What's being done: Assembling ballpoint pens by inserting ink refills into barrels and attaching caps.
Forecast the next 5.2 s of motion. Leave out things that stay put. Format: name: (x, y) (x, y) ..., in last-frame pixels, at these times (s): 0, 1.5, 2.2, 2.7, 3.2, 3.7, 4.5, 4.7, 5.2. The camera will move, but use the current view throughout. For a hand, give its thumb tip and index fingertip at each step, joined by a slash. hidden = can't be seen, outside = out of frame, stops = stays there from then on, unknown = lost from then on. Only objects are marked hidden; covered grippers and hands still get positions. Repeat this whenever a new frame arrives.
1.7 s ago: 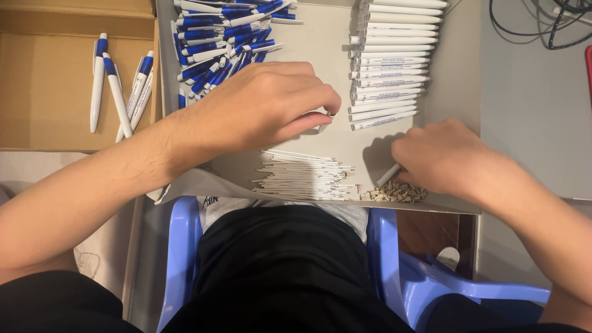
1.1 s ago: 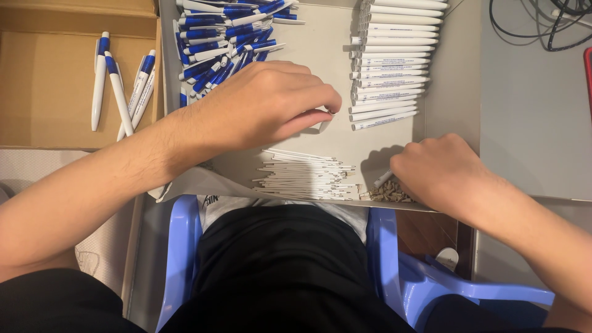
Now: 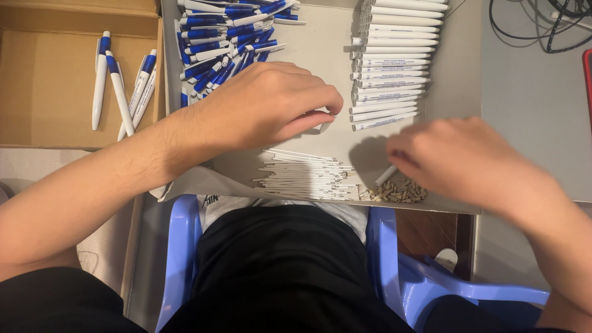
blue and white pen cap: hidden hidden (229, 109) (249, 119) (288, 104) (297, 139) (298, 85) (296, 91) (298, 102)
small beige pen plug: hidden (329, 109) hidden hidden (291, 137) (309, 125) (344, 101) (340, 107) (337, 116)
left hand: (331, 116)/(326, 115) (324, 121)/(320, 99) (207, 97)/(215, 101) (244, 110)/(238, 109) (277, 107)/(282, 101) (293, 142)/(280, 130) (342, 104)/(345, 111) (337, 108)/(341, 115) (334, 117)/(338, 120)
right hand: (396, 158)/(411, 170) (341, 108)/(330, 106) (336, 119)/(326, 104) (333, 124)/(323, 111) (332, 126)/(322, 116) (331, 133)/(323, 124) (334, 132)/(334, 127) stops

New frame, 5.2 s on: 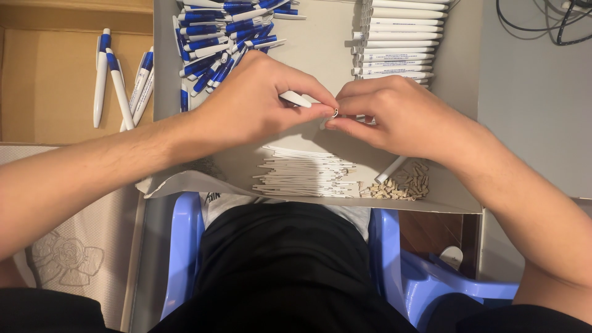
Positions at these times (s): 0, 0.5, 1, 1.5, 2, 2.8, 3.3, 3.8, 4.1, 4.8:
white pen barrel: (329, 119) (329, 119) (327, 121) (327, 123) (347, 98) (346, 100) (340, 102) stops
blue and white pen cap: (295, 98) (306, 95) (318, 97) (332, 113) (294, 93) (295, 96) (291, 101) stops
left hand: (332, 113)/(336, 117) (322, 120)/(325, 88) (321, 109)/(326, 102) (303, 102)/(310, 112) (300, 103)/(301, 87) (307, 105)/(307, 86) (311, 112)/(309, 86) (312, 113)/(305, 91) (310, 117)/(309, 94) (313, 122)/(309, 97)
right hand: (332, 126)/(332, 124) (331, 129)/(340, 127) (329, 130)/(327, 124) (331, 130)/(327, 126) (336, 105)/(341, 100) (343, 111)/(337, 82) (347, 103)/(343, 99) (345, 105)/(347, 97) (346, 104)/(343, 103) (343, 106)/(340, 102)

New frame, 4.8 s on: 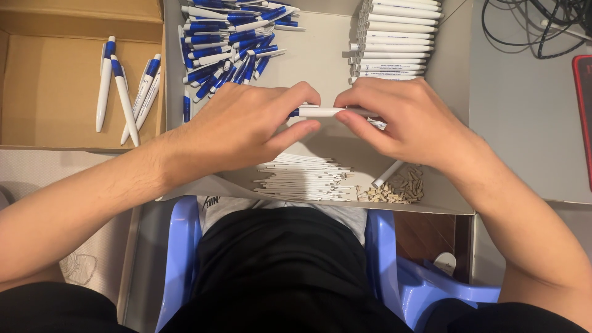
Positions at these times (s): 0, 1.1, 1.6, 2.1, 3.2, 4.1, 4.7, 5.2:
white pen barrel: (340, 112) (343, 113) (338, 118) (343, 118) (344, 117) (327, 126) (173, 47) (35, 84)
blue and white pen cap: (294, 112) (297, 112) (298, 117) hidden hidden hidden (57, 12) (96, 36)
left hand: (314, 128)/(309, 105) (313, 118)/(307, 113) (317, 124)/(313, 114) (308, 114)/(300, 121) (312, 118)/(303, 118) (287, 107)/(307, 114) (127, 43)/(113, 24) outside/(15, 10)
right hand: (342, 113)/(339, 109) (336, 123)/(342, 106) (341, 112)/(351, 124) (336, 121)/(337, 116) (333, 124)/(334, 111) (338, 121)/(347, 140) (355, 119)/(349, 123) (403, 151)/(415, 171)

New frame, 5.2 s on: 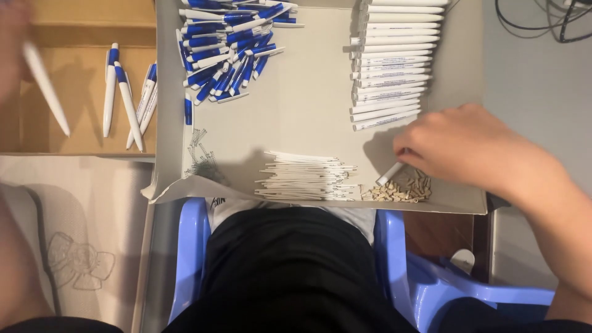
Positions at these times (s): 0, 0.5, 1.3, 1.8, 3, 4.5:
white pen barrel: (48, 93) (101, 97) stops
blue and white pen cap: (73, 40) (111, 53) stops
white pen barrel: (396, 168) (386, 161) (378, 135) hidden hidden hidden
thin white ink refill: hidden hidden hidden hidden (305, 146) (308, 108)
left hand: (17, 3)/(28, 23) (111, 36)/(84, 59) (179, 127)/(186, 144) (181, 128)/(187, 148) (235, 107)/(226, 119) (296, 94)/(305, 99)
right hand: (407, 149)/(421, 169) (399, 156)/(405, 158) (379, 149)/(408, 153) (332, 158)/(341, 155) (332, 142)/(340, 142) (316, 118)/(318, 118)

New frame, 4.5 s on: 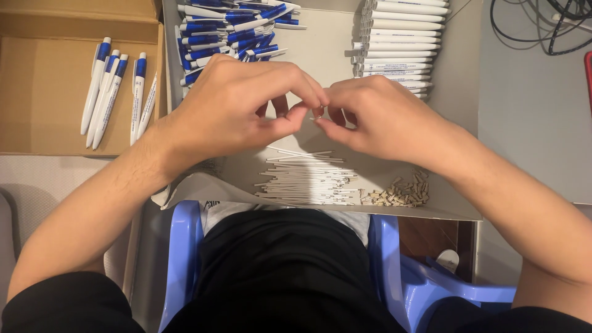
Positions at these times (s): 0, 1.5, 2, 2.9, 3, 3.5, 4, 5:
thin white ink refill: (314, 115) (317, 117) (313, 118) (307, 109) (305, 100) (318, 87) (319, 85) (326, 113)
small metal spring: (311, 111) (318, 117) (316, 110) (311, 98) (312, 87) (326, 87) hidden hidden
white pen barrel: hidden hidden hidden (366, 89) (367, 90) (366, 99) (339, 93) (325, 114)
left hand: (305, 101)/(315, 107) (315, 120)/(317, 115) (309, 114)/(312, 121) (309, 104)/(305, 108) (307, 93)/(303, 99) (303, 91)/(311, 88) (325, 98)/(337, 63) (317, 115)/(322, 107)
right hand: (320, 124)/(322, 124) (324, 120)/(342, 127) (395, 182)/(410, 171) (382, 85)/(386, 87) (381, 85)/(389, 87) (352, 100)/(355, 92) (335, 98)/(340, 90) (380, 170)/(401, 177)

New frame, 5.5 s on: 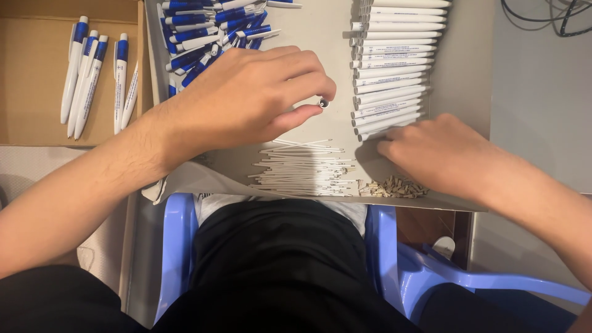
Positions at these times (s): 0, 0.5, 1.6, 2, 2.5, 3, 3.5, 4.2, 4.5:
small beige pen plug: hidden (344, 108) (326, 101) (324, 98) hidden hidden hidden hidden hidden
blue and white pen cap: hidden hidden hidden hidden hidden (242, 58) (241, 62) (331, 76) (337, 83)
left hand: (314, 107)/(321, 96) (319, 108)/(319, 98) (318, 111)/(314, 98) (316, 110)/(313, 94) (234, 57)/(225, 64) (233, 72)/(216, 54) (218, 61)/(204, 60) (301, 38)/(310, 54) (298, 44)/(313, 58)
right hand: (416, 151)/(402, 158) (344, 109)/(343, 108) (328, 103)/(323, 99) (326, 101)/(322, 97) (346, 90)/(341, 89) (344, 86)/(342, 85) (340, 89)/(340, 83) (337, 91)/(336, 81) (335, 93)/(333, 86)

